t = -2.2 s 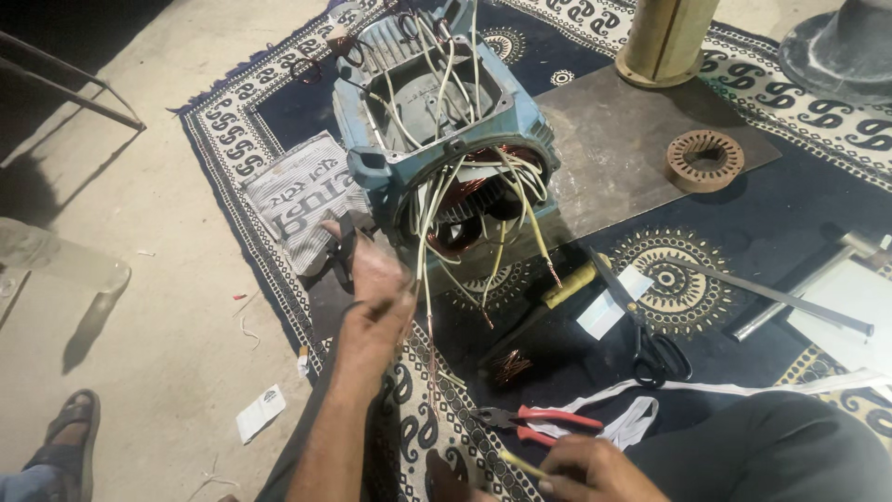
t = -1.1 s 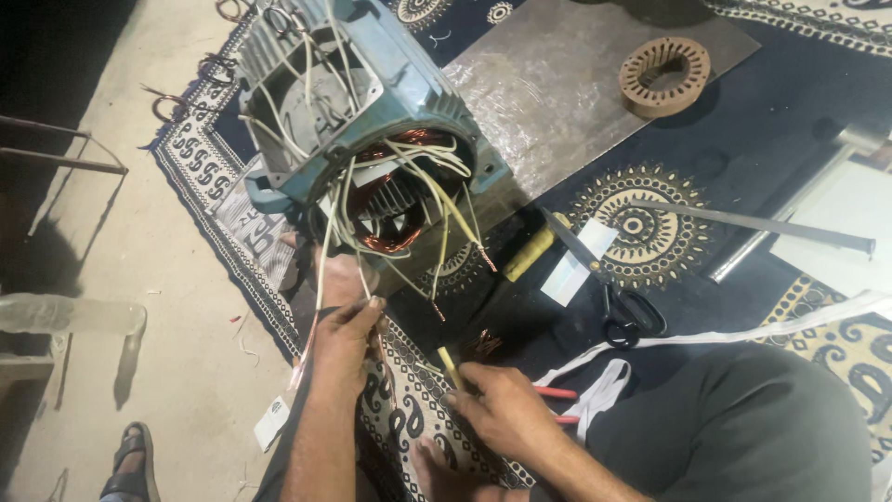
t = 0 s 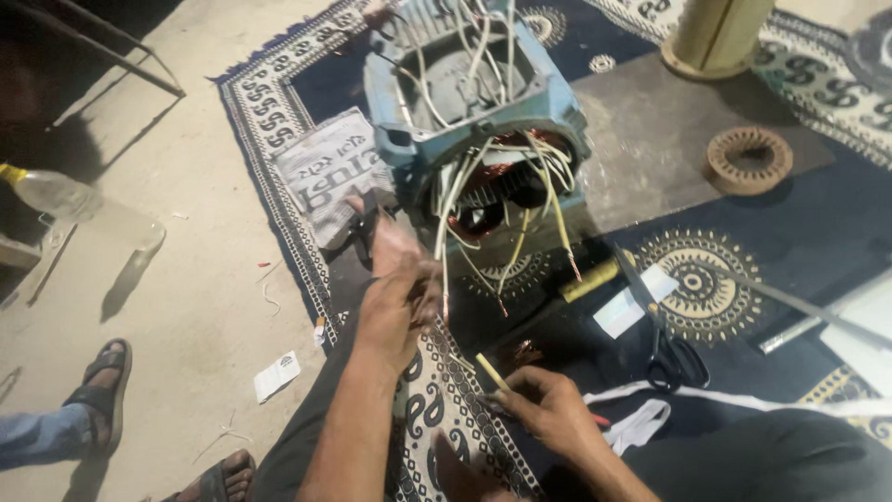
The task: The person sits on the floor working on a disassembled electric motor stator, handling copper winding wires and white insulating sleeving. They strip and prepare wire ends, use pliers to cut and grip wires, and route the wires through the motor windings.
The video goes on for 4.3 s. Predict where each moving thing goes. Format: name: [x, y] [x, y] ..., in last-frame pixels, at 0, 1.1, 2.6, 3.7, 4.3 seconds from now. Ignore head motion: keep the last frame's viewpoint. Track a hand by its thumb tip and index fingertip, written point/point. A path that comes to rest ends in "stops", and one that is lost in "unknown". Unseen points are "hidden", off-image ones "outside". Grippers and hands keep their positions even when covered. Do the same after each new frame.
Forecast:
yellow insulating sleeve: [493, 375] [517, 398] [450, 335] [437, 248] [453, 214]
white lead wire with copper end: [445, 286] [475, 286] [440, 272] [447, 295] [429, 274]
white lead wire with copper end: [438, 251] [438, 251] [438, 251] hidden [418, 267]
left hand: [410, 255]/[437, 269] [491, 312]/[492, 306] [427, 276]/[435, 255] [446, 280]/[437, 247] [403, 231]/[410, 233]
right hand: [499, 397]/[501, 396] [514, 402]/[512, 412] [446, 332]/[447, 342] [430, 239]/[439, 232] [474, 343]/[463, 346]

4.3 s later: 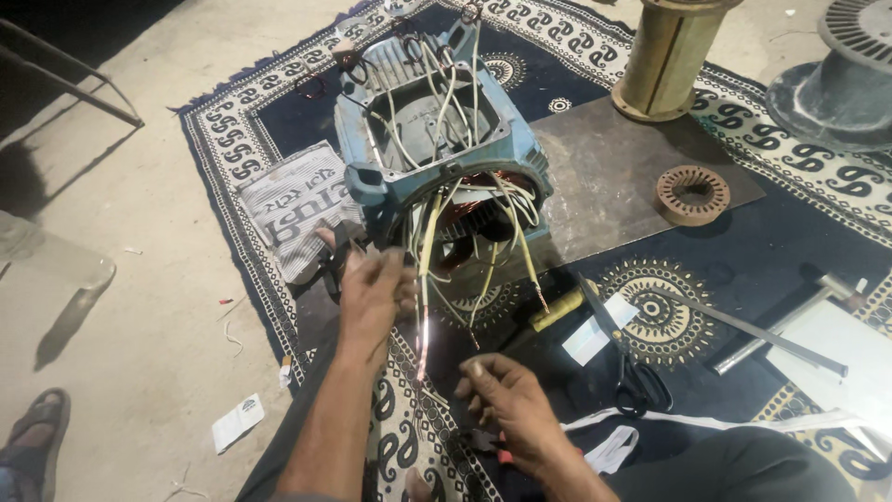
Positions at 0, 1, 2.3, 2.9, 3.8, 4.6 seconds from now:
white lead wire with copper end: [425, 298] [486, 299] [478, 307] [476, 297] [471, 297] [482, 292]
white lead wire with copper end: [417, 293] [319, 343] [524, 290] [470, 274] [346, 304] [372, 294]
left hand: [400, 258]/[404, 259] [410, 339]/[412, 317] [466, 322]/[472, 308] [469, 316]/[465, 299] [466, 310]/[465, 294] [472, 304]/[481, 295]
right hand: [474, 366]/[462, 369] [498, 335]/[494, 326] [510, 346]/[501, 346] [506, 350]/[498, 346] [468, 325]/[465, 311] [498, 297]/[480, 316]

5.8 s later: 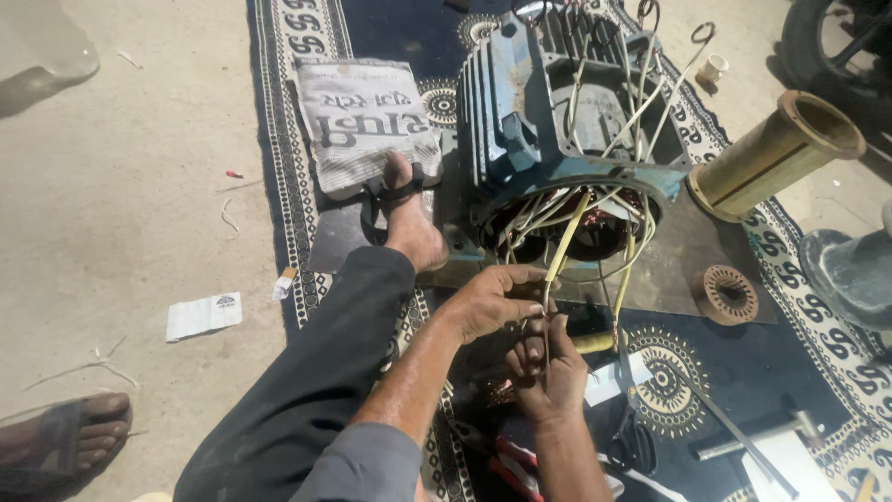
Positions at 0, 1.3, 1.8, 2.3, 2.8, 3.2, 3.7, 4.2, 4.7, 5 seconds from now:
right hand: [568, 319]/[543, 311] [559, 323]/[546, 324] [622, 383]/[642, 364] [553, 343]/[559, 325] [575, 347]/[562, 352] [565, 390]/[576, 370] [564, 355]/[566, 324] [576, 337]/[561, 345] [583, 391]/[588, 334] [559, 350]/[568, 329]

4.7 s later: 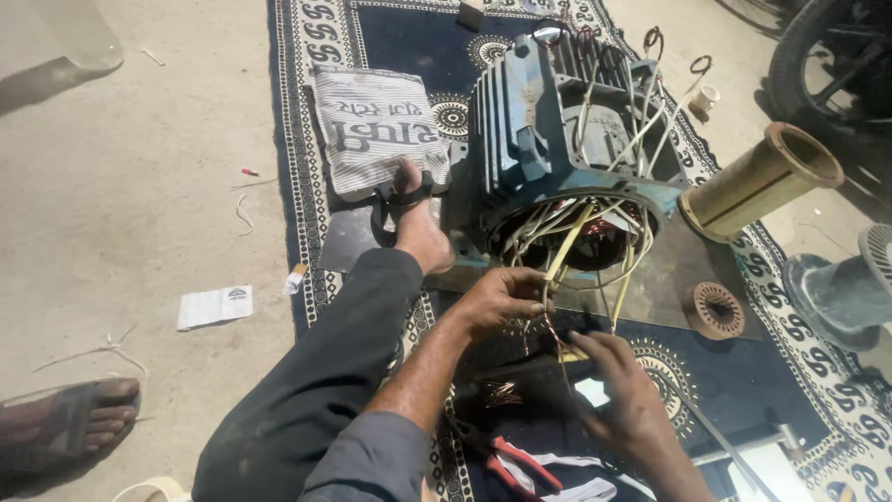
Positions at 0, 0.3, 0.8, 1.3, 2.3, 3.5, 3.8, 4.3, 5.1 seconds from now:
red-handled pliers: [505, 455] [505, 455] [505, 455] [499, 459] outside outside [567, 449] [556, 436] [650, 404]
white lead wire with copper end: [517, 262] [518, 260] [518, 266] [525, 310] stops
left hand: [544, 310]/[557, 286] [543, 307]/[556, 283] [545, 312]/[560, 288] [473, 297]/[471, 293] [463, 391]/[454, 378] outside outside [519, 368]/[517, 364] [507, 320]/[532, 338]
right hand: [575, 392]/[581, 338] [554, 353]/[563, 333] [566, 353]/[556, 355] [502, 500]/[516, 446] [586, 452]/[595, 446] [593, 457]/[600, 447] [557, 449]/[560, 434] [563, 450]/[568, 448] [636, 450]/[619, 437]

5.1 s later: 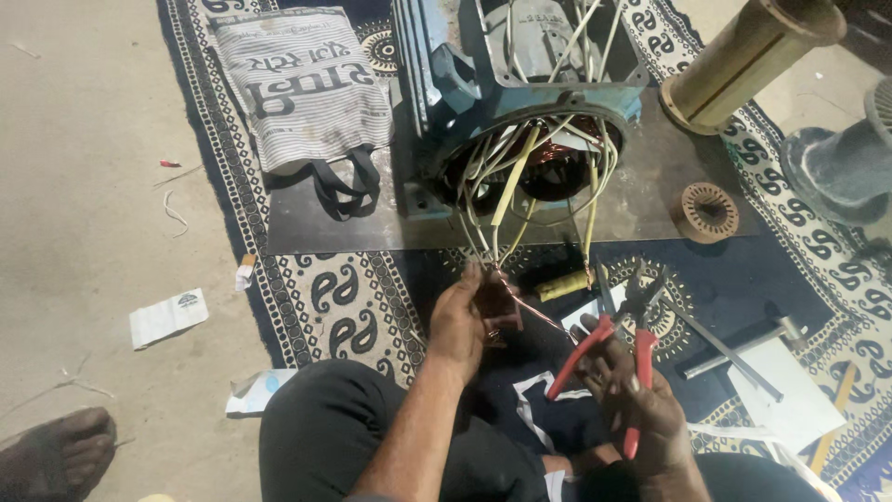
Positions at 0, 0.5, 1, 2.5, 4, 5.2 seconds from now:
red-handled pliers: [623, 335] [579, 394] [574, 371] [535, 376] [531, 377] [548, 363]
left hand: [469, 268]/[501, 281] [498, 262]/[521, 277] stops
right hand: [623, 376]/[605, 366] [573, 438]/[576, 394] [573, 409]/[581, 370] [549, 405]/[523, 415] [560, 424]/[521, 419] [538, 412]/[579, 360]

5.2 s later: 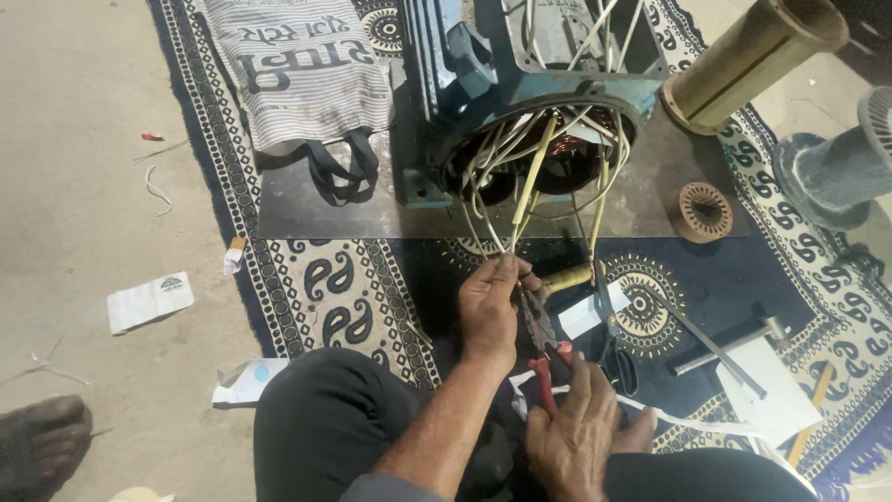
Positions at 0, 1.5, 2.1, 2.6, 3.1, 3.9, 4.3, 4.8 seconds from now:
red-handled pliers: [551, 358] [547, 369] [549, 368] [542, 368] [552, 360] [560, 354] [578, 352] [580, 351]
white lead wire with copper end: [498, 243] [484, 213] stops
left hand: [507, 259]/[523, 271] [526, 256]/[505, 261] [520, 258]/[523, 256] [512, 259]/[514, 266] [523, 274]/[519, 264] [531, 267]/[526, 262] [514, 253]/[515, 259] [516, 257]/[514, 257]
right hand: [538, 408]/[582, 357] [564, 405]/[546, 391] [568, 400]/[557, 389] [545, 434]/[525, 398] [535, 421]/[581, 343] [552, 409]/[586, 359] [569, 406]/[596, 368] [590, 398]/[606, 367]

